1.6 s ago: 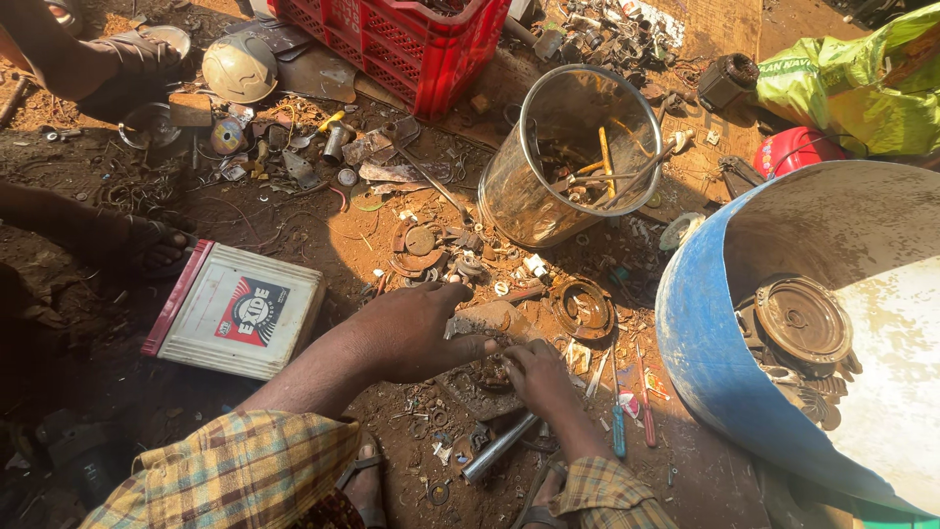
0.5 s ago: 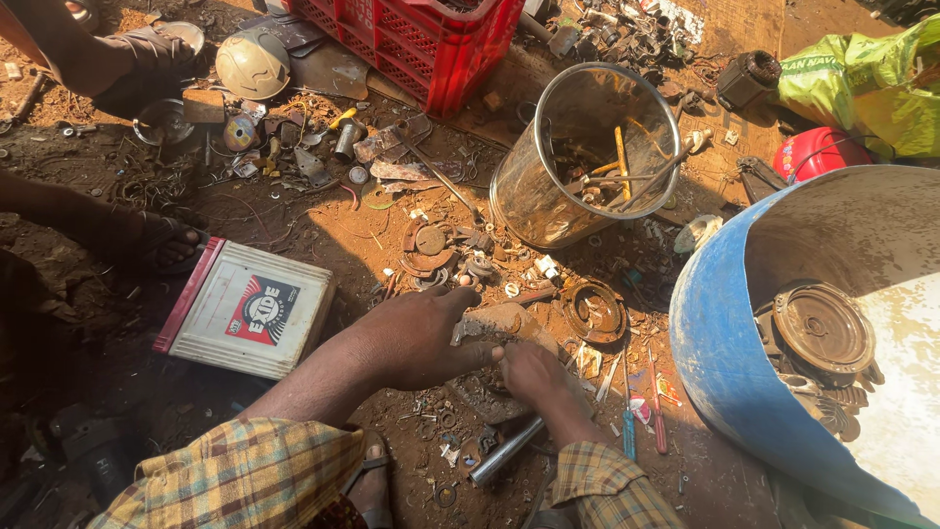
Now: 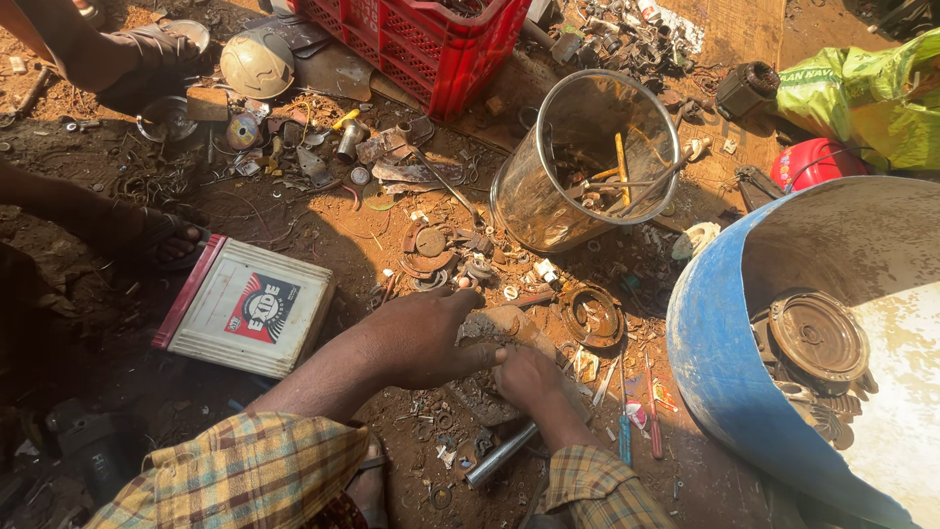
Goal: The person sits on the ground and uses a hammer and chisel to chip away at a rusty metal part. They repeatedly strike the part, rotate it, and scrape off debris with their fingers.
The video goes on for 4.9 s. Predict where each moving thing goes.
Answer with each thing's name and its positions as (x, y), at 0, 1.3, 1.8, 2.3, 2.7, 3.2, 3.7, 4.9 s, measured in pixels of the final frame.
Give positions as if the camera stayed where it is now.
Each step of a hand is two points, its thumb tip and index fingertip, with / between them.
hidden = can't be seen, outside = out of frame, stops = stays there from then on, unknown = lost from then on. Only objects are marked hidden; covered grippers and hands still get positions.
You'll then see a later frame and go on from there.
rusty round metal part with shaft: (485, 336) (491, 346) (531, 343) (574, 386) (576, 389) (583, 389) (601, 383) (553, 350)
left hand: (497, 361)/(471, 302) (494, 360)/(468, 302) (503, 362)/(470, 295) (503, 360)/(479, 284) (505, 358)/(480, 289) (506, 358)/(483, 289) (503, 360)/(486, 287) (500, 361)/(472, 297)
right hand: (502, 358)/(509, 369) (489, 399)/(486, 331) (520, 370)/(547, 314) (554, 397)/(591, 364) (562, 398)/(608, 374) (563, 392)/(608, 375) (572, 379)/(626, 364) (527, 366)/(564, 320)

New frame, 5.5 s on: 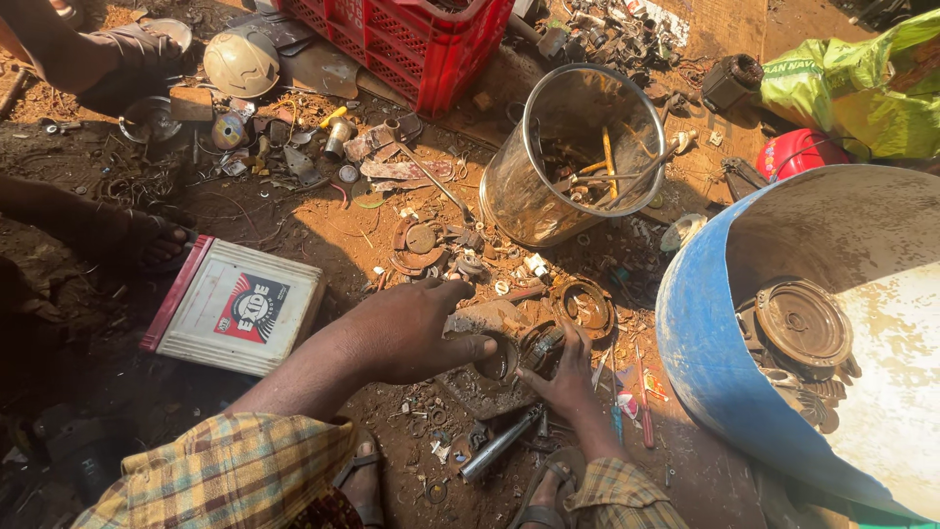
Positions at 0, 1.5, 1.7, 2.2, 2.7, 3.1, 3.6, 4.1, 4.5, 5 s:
rusty round metal part with shaft: (542, 348) (583, 329) (546, 344) (551, 321) (556, 348) (535, 338) stops
right hand: (518, 377)/(562, 322) (541, 343)/(605, 309) (523, 367)/(558, 314) (525, 341)/(570, 303) (530, 381)/(576, 345) (518, 372)/(567, 326) (511, 376)/(560, 334) (571, 390)/(589, 386) (480, 440)/(506, 416) (493, 433)/(535, 432)

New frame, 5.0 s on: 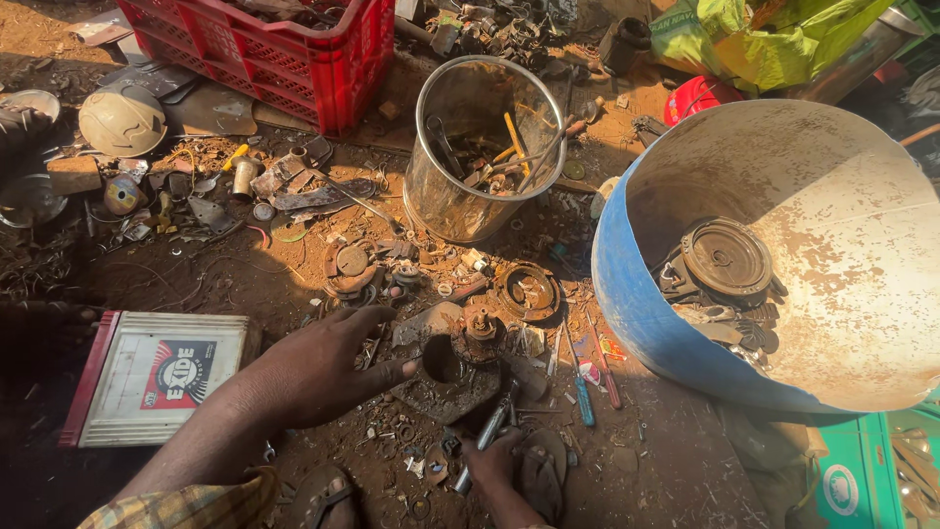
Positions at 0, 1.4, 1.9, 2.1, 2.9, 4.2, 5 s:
hammer with steel handle: (486, 436) hidden (617, 434) stops
left hand: (412, 373)/(388, 310) (407, 420)/(392, 347) (406, 399)/(380, 336) (412, 412)/(389, 342) (419, 351)/(409, 303) (476, 324)/(433, 294) (489, 339)/(483, 328)
right hand: (467, 441)/(509, 430) (519, 416)/(529, 392) (719, 442)/(698, 373) (697, 464)/(667, 402) (681, 490)/(659, 423) (660, 474)/(636, 409) (663, 483)/(636, 420)

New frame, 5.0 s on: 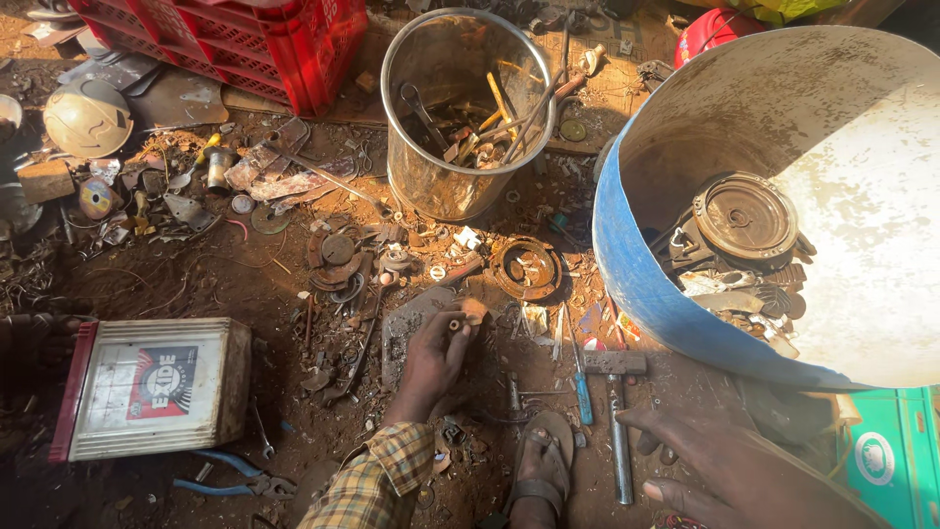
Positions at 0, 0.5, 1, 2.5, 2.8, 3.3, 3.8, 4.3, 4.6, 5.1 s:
rusty round metal part with shaft: (467, 317) (461, 317) (487, 316) (494, 335) (491, 326) (486, 330) (481, 327) (476, 326) (471, 331) (465, 328)
left hand: (468, 326)/(462, 313) (461, 321)/(444, 311) (446, 310)/(452, 310) (485, 357)/(477, 325) (485, 348)/(469, 315) (486, 351)/(471, 316) (484, 347)/(473, 323) (485, 358)/(454, 308) (486, 354)/(452, 311) (464, 322)/(457, 327)
right hand: (651, 491)/(622, 418) (657, 489)/(634, 418) (662, 487)/(638, 410) (662, 486)/(638, 412) (662, 486)/(641, 414) (655, 482)/(637, 412) (660, 483)/(641, 413) (661, 482)/(642, 409) (664, 484)/(644, 414) (670, 483)/(652, 413)

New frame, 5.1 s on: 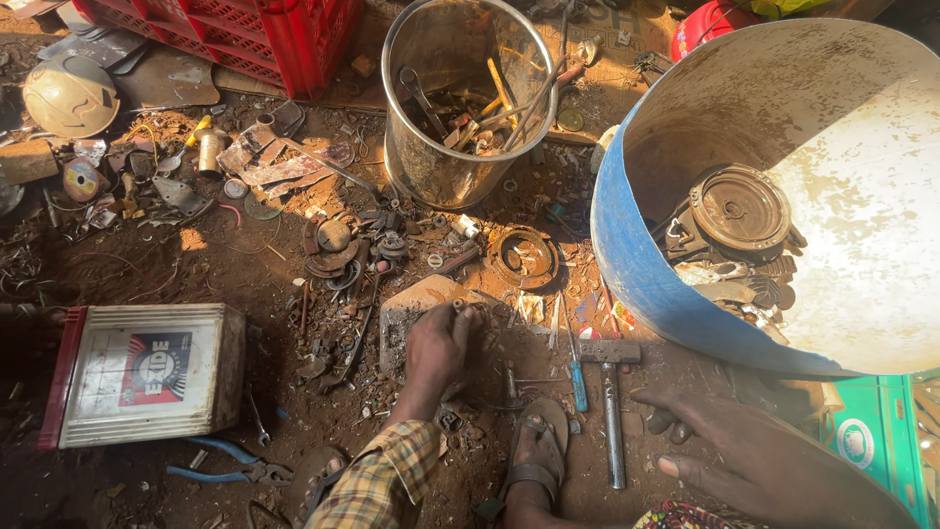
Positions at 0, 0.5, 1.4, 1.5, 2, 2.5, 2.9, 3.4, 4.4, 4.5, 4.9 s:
rusty round metal part with shaft: (467, 319) (449, 325) (455, 327) (455, 330) (448, 327) (453, 331) (441, 336) (441, 336) (469, 325) stops
hammer with steel handle: (613, 404) (613, 404) (613, 404) (613, 404) (613, 404) (611, 381) (710, 268) (480, 375) (558, 340) (555, 339) (547, 338)
left hand: (467, 313)/(459, 318) (458, 346)/(416, 299) (450, 377)/(436, 303) (449, 380)/(434, 301) (441, 376)/(410, 308) (449, 375)/(415, 308) (381, 271)/(370, 214) (280, 328)/(241, 257) (458, 325)/(461, 318) (456, 331)/(457, 321) (454, 338)/(445, 313)
right hand: (672, 469)/(654, 402) (677, 464)/(646, 389) (752, 443)/(741, 442) (703, 446)/(697, 443) (602, 461)/(628, 434) (620, 422)/(625, 395) (695, 371)/(670, 325) (465, 393)/(479, 380) (526, 363)/(538, 358) (523, 361)/(536, 359) (515, 366)/(530, 358)

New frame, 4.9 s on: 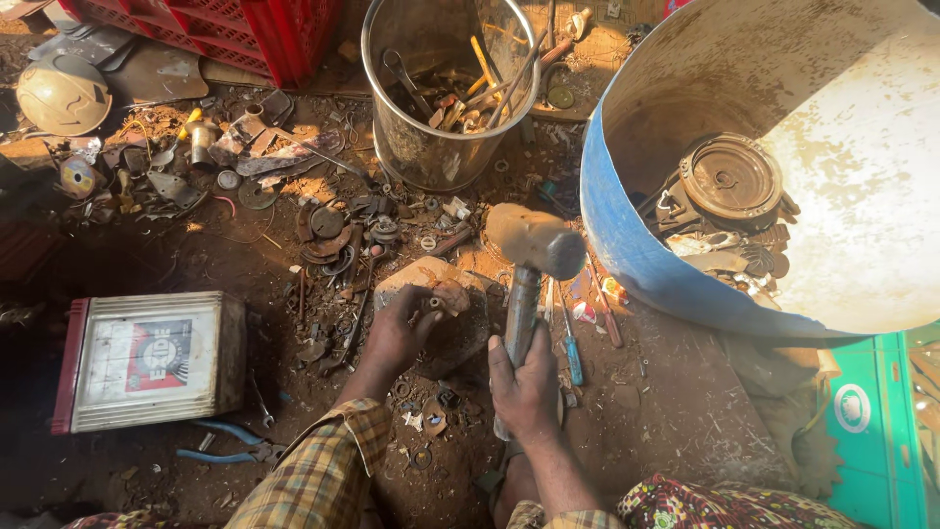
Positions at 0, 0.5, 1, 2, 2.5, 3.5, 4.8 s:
hammer with steel handle: (523, 314) (476, 347) (527, 308) (542, 306) (511, 329) (518, 385) (515, 384)
left hand: (437, 318)/(427, 294) (435, 342)/(403, 285) (435, 343)/(394, 279) (444, 339)/(400, 286) (449, 326)/(429, 283) (447, 322)/(423, 295) (430, 312)/(424, 296)
right hand: (494, 343)/(509, 335) (461, 370)/(479, 356) (484, 338)/(507, 320) (514, 335)/(529, 323) (490, 354)/(502, 339) (502, 377)/(498, 385) (492, 383)/(492, 392)

